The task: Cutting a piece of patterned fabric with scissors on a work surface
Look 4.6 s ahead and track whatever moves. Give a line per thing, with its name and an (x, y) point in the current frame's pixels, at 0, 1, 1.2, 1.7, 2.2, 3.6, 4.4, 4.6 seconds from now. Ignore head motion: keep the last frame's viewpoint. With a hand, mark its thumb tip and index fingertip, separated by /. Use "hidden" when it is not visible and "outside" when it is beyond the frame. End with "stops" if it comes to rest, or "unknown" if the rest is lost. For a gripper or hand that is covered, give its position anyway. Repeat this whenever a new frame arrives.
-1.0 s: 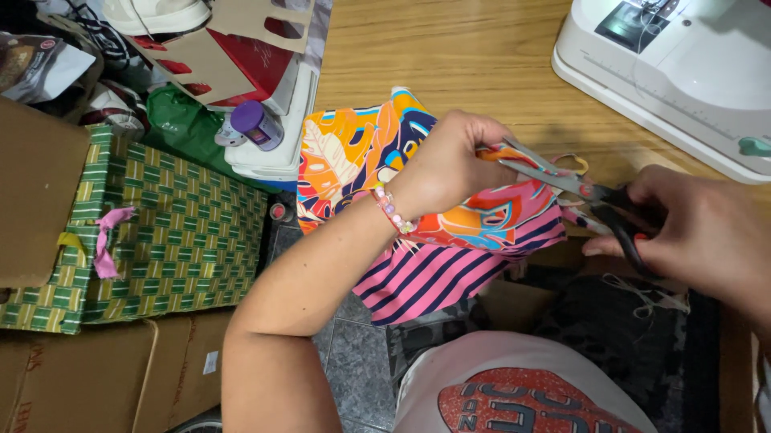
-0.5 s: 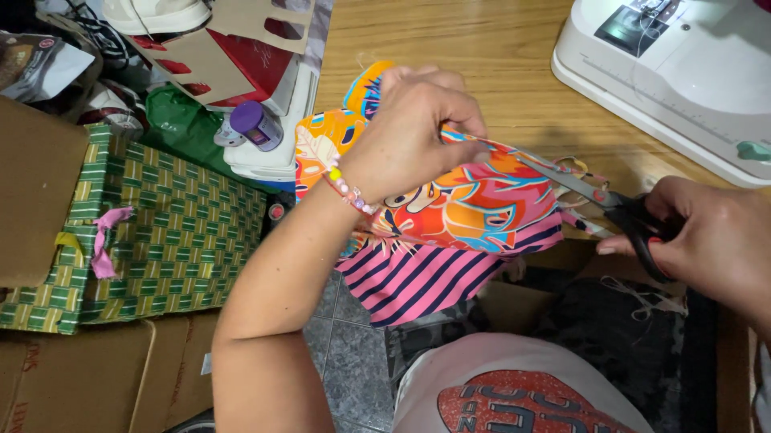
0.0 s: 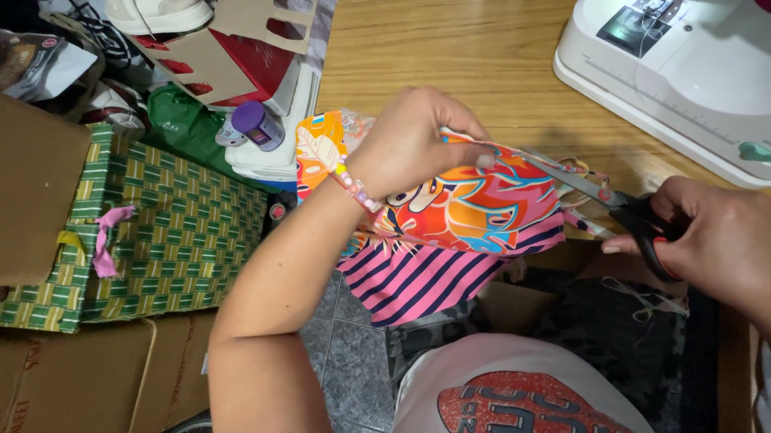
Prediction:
black-handled scissors: (610, 198) (603, 197) (594, 196) (588, 195) (577, 188) (571, 183) (588, 186) (589, 187)
left hand: (494, 157)/(494, 153) (520, 164)/(511, 163) (510, 166)/(514, 166) (518, 167)/(515, 171) (501, 172)/(517, 168) (505, 169)/(520, 162) (461, 110)/(463, 115) (492, 145)/(485, 132)
right hand: (608, 242)/(676, 234) (601, 246)/(653, 224) (593, 250)/(643, 225) (588, 245)/(642, 230) (576, 242)/(623, 228) (568, 233)/(611, 215) (587, 237)/(637, 213) (588, 237)/(641, 215)

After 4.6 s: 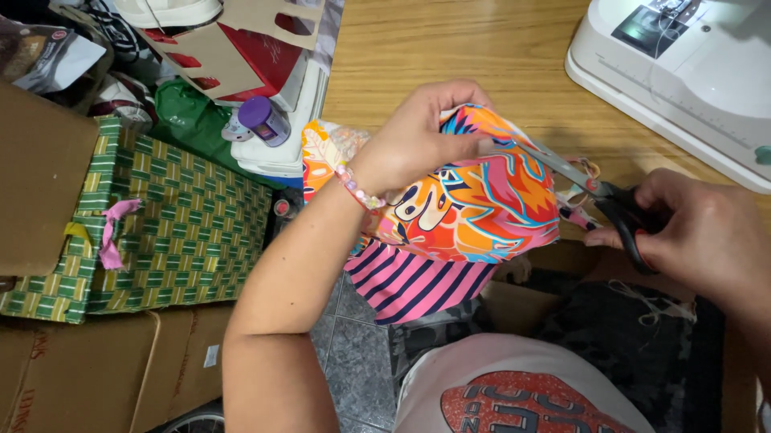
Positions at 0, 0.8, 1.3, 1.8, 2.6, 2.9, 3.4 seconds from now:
black-handled scissors: (596, 189) (579, 189) (583, 190) (578, 186) stops
left hand: (499, 145)/(493, 132) (521, 168)/(530, 164) (527, 169)/(523, 171) (527, 169)/(533, 167) (509, 156)/(510, 160) (506, 152)/(515, 150) (498, 141)/(502, 148)
right hand: (594, 239)/(648, 218) (577, 245)/(619, 212) (582, 243)/(637, 230) (577, 238)/(626, 226) (571, 237)/(614, 224) (570, 236)/(611, 212) (575, 234)/(621, 221)

